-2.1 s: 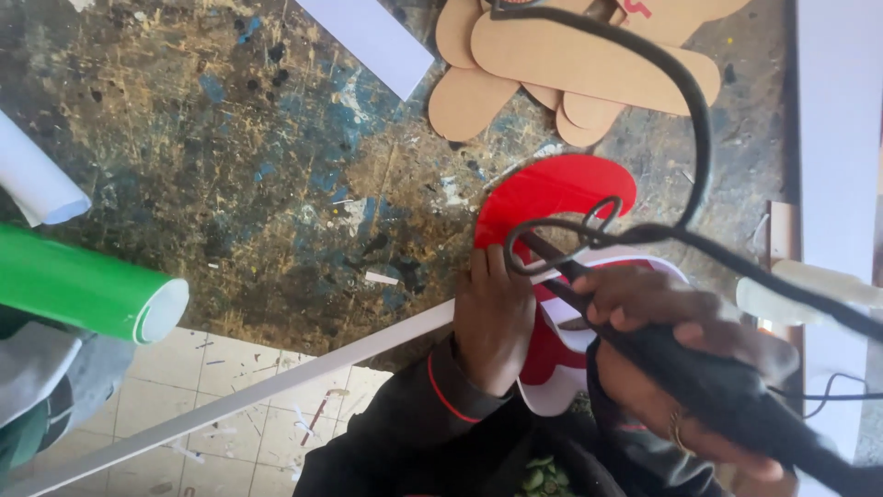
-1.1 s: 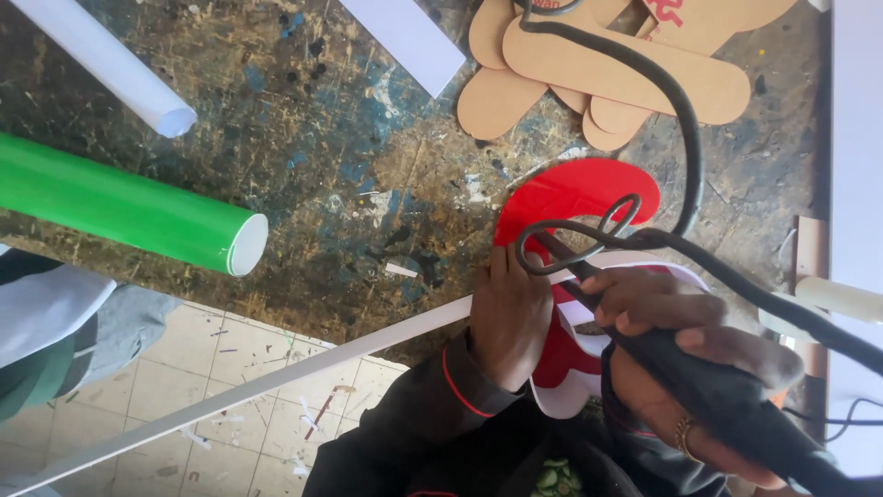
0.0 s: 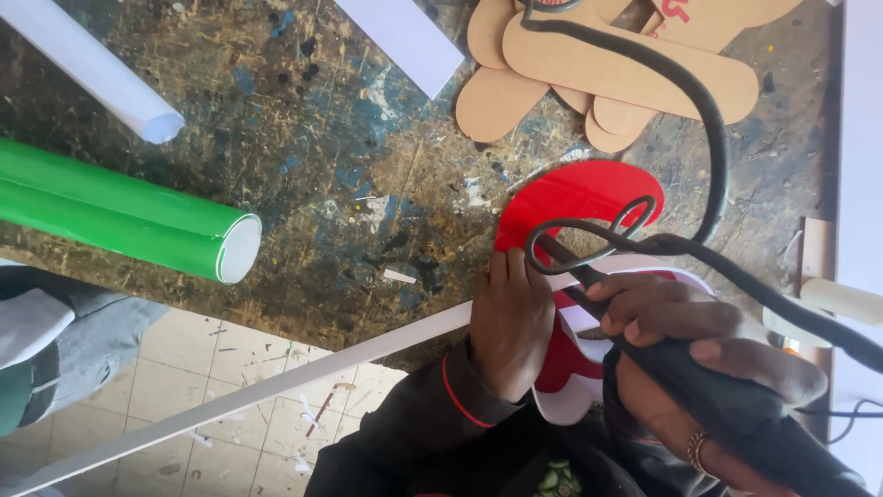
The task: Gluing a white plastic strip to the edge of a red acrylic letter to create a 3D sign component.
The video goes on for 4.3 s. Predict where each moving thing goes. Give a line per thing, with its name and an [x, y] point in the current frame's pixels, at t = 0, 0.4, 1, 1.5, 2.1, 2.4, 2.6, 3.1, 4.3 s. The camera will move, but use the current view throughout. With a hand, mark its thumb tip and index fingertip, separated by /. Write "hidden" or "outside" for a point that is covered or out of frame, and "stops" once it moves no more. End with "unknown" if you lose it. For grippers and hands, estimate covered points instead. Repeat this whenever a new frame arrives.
black corded hair straightener: [697, 384] [694, 392] [684, 377] [687, 383] [693, 385] [693, 375] [690, 369] [685, 359] [690, 357]
left hand: [523, 275]/[529, 295] [523, 277]/[529, 298] [523, 275]/[532, 298] [523, 275]/[530, 298] [523, 273]/[529, 294] [525, 273]/[530, 290] [533, 274]/[537, 288] [565, 293]/[561, 275] [560, 291]/[555, 290]
right hand: [769, 496]/[711, 351] outside/[699, 352] [773, 493]/[688, 343] [772, 488]/[694, 343] [771, 496]/[699, 347] [761, 477]/[690, 333] [737, 461]/[688, 326] [729, 440]/[681, 306] [720, 448]/[681, 297]

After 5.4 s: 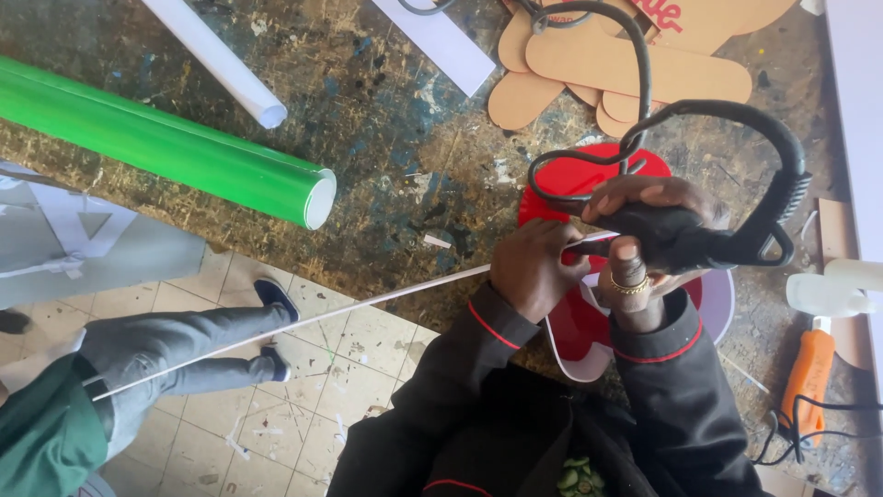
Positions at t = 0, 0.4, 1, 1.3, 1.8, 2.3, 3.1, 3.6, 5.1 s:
red acrylic letter with white side walls: [611, 262] [611, 262] [611, 262] [611, 262] [611, 262] [611, 262] [611, 262] [605, 272] [642, 294]
long white plastic strip: [352, 306] [348, 303] [347, 302] [351, 304] [355, 306] [365, 331] [345, 312] [340, 331] [362, 341]
black corded hair straightener: [660, 237] [657, 239] [652, 238] [657, 229] [680, 251] [662, 256] [688, 218] [845, 45] [848, 90]
left hand: [575, 254]/[574, 248] [576, 255]/[572, 250] [553, 249]/[561, 242] [548, 251]/[561, 243] [551, 247]/[561, 244] [548, 248]/[559, 245] [547, 252]/[562, 245] [543, 253]/[554, 244] [545, 297]/[572, 282]
right hand: [622, 243]/[649, 201] [622, 244]/[648, 203] [619, 244]/[649, 204] [622, 237]/[654, 181] [649, 256]/[679, 194] [636, 267]/[674, 212] [683, 224]/[679, 187] outside [789, 284]/[762, 224]

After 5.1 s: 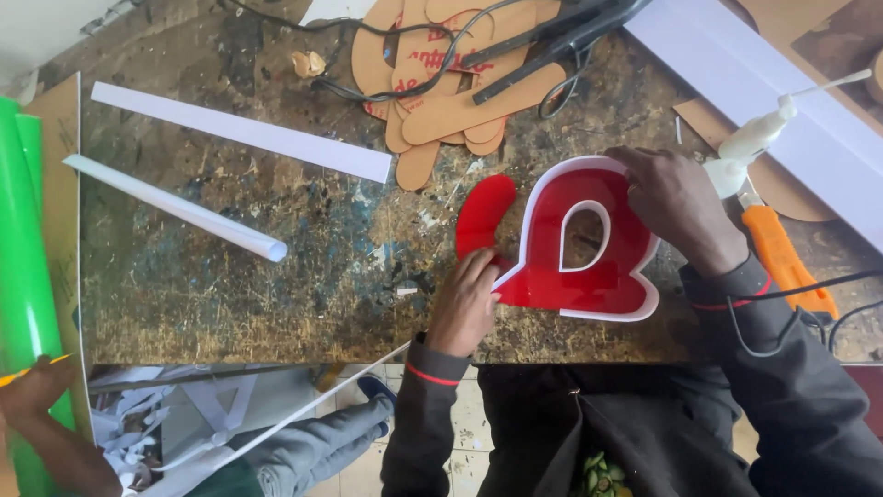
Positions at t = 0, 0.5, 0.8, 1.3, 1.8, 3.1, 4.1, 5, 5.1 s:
long white plastic strip: [352, 378] [374, 354] [377, 341] [379, 326] [378, 317] [367, 338] stops
small squat white glue bottle: [724, 177] [724, 177] hidden hidden hidden [720, 177] [601, 324] stops
left hand: [492, 291]/[502, 270] [500, 303]/[511, 287] [506, 297]/[507, 278] [501, 286]/[502, 290] [504, 284]/[507, 283] [508, 287]/[512, 282] [515, 288]/[513, 284] stops
right hand: [653, 183]/[606, 152] [618, 161]/[577, 148] [614, 161]/[576, 147] [618, 202]/[599, 163] [598, 203]/[588, 159] [707, 196]/[741, 178] [587, 326]/[613, 309] [585, 326]/[607, 308] [584, 324]/[606, 305]

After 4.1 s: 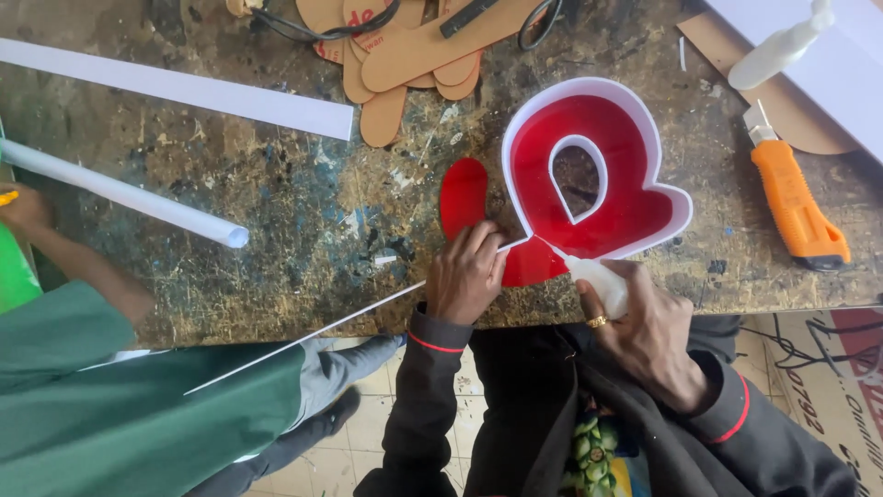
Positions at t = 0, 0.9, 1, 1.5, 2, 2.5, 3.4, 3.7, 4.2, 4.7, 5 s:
red acrylic letter with white side walls: [555, 197] [556, 196] [555, 196] [556, 195] [557, 195] [555, 196] [554, 199] [551, 197] [545, 170] [542, 149] [549, 154]
long white plastic strip: [352, 316] [349, 318] [349, 317] [350, 319] [350, 316] [351, 317] [343, 323] [345, 317] [363, 322] [374, 311] [377, 296]
small squat white glue bottle: [599, 283] [600, 283] [600, 281] [598, 284] [590, 284] [589, 288] [659, 59] [650, 49] stops
left hand: [504, 249]/[501, 245] [507, 251]/[500, 249] [507, 251]/[500, 248] [507, 251]/[499, 249] [506, 251]/[501, 250] [506, 250]/[501, 249] [501, 246]/[498, 242] [498, 249]/[498, 242] [517, 232]/[513, 233] [526, 216]/[525, 226] [522, 210]/[523, 224]
right hand: [584, 288]/[612, 268] [581, 289]/[606, 267] [580, 287]/[605, 264] [577, 291]/[601, 268] [570, 294]/[593, 268] [572, 296]/[594, 273] [647, 81]/[676, 27] [657, 152]/[702, 83] [658, 119]/[663, 114] [645, 109]/[686, 111] [578, 203]/[579, 215]

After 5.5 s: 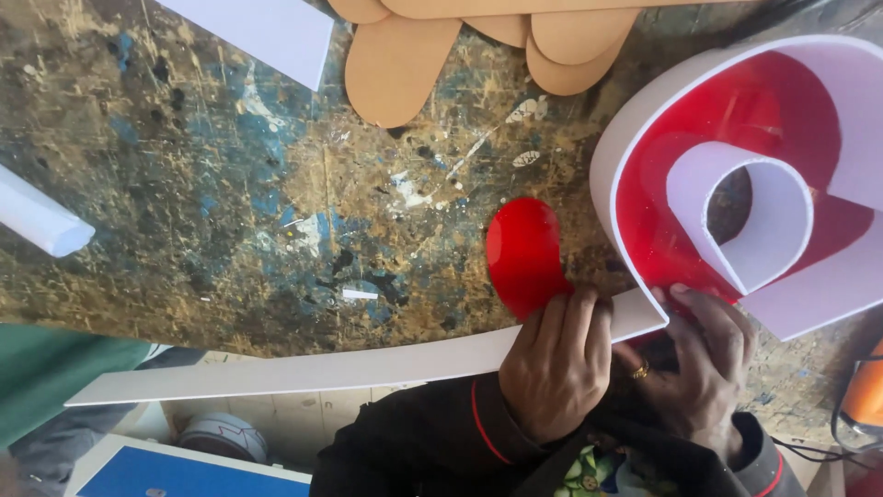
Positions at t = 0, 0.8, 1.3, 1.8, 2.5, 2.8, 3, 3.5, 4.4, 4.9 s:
red acrylic letter with white side walls: [683, 235] [681, 234] [680, 238] [678, 231] [688, 240] [678, 226] [678, 230] [680, 229] [699, 253] [690, 248]
long white plastic strip: [373, 366] [430, 384] [415, 384] [405, 385] [401, 429] [404, 438] [397, 440] [427, 431] [391, 452] [412, 442]
left hand: [593, 314]/[597, 313] [595, 319]/[593, 320] [605, 317]/[603, 304] [605, 320]/[604, 308] [615, 310]/[605, 326] [609, 305]/[595, 309] [600, 307]/[598, 310] [605, 305]/[602, 306] [612, 309]/[609, 307] [609, 316]/[608, 314]
right hand: [612, 343]/[662, 301] [618, 343]/[673, 304] [614, 337]/[673, 318] [613, 344]/[674, 315] [655, 369]/[682, 345] [723, 353]/[736, 352] [744, 318]/[767, 325] [677, 340]/[691, 345] [712, 357]/[677, 328] [700, 320]/[631, 298]

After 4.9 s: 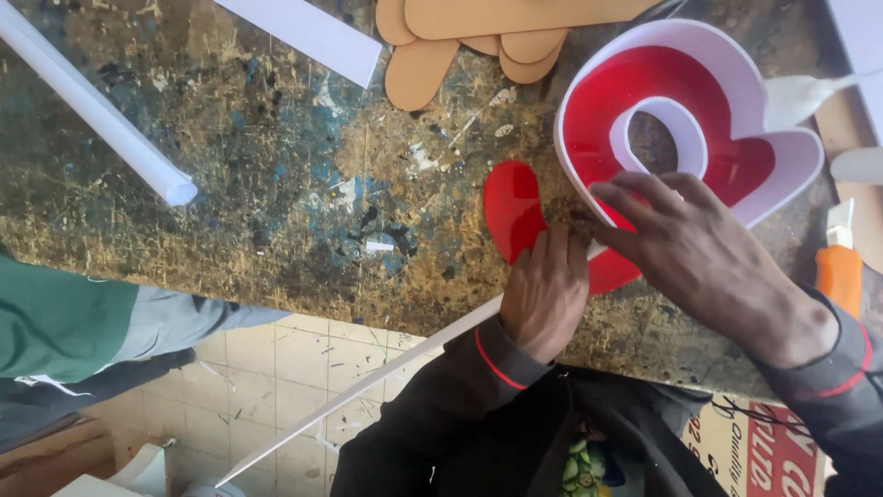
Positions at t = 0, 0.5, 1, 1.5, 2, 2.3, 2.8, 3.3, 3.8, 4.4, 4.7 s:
red acrylic letter with white side walls: [628, 179] [626, 171] [626, 173] [617, 179] [613, 180] [616, 184] [613, 186] stops
long white plastic strip: [414, 353] [411, 322] [374, 298] [363, 267] [361, 259] [361, 255] [362, 249] [361, 242] [368, 243] [367, 230] [369, 229]
left hand: [577, 247]/[576, 245] [532, 271]/[552, 248] [535, 271]/[549, 249] [540, 275]/[550, 256] [536, 256]/[540, 256] [540, 258]/[542, 260] [552, 265]/[549, 260] [551, 259]/[541, 260] [555, 252]/[548, 258] [560, 248]/[547, 248] [560, 252]/[556, 245]
right hand: [646, 243]/[585, 214] [643, 249]/[604, 225] [644, 246]/[602, 228] [651, 258]/[600, 238] [658, 262]/[605, 236] [665, 270]/[610, 245] [665, 275]/[608, 246] [664, 276]/[608, 245] [664, 278]/[606, 247] [679, 286]/[606, 249] [679, 284]/[606, 249]

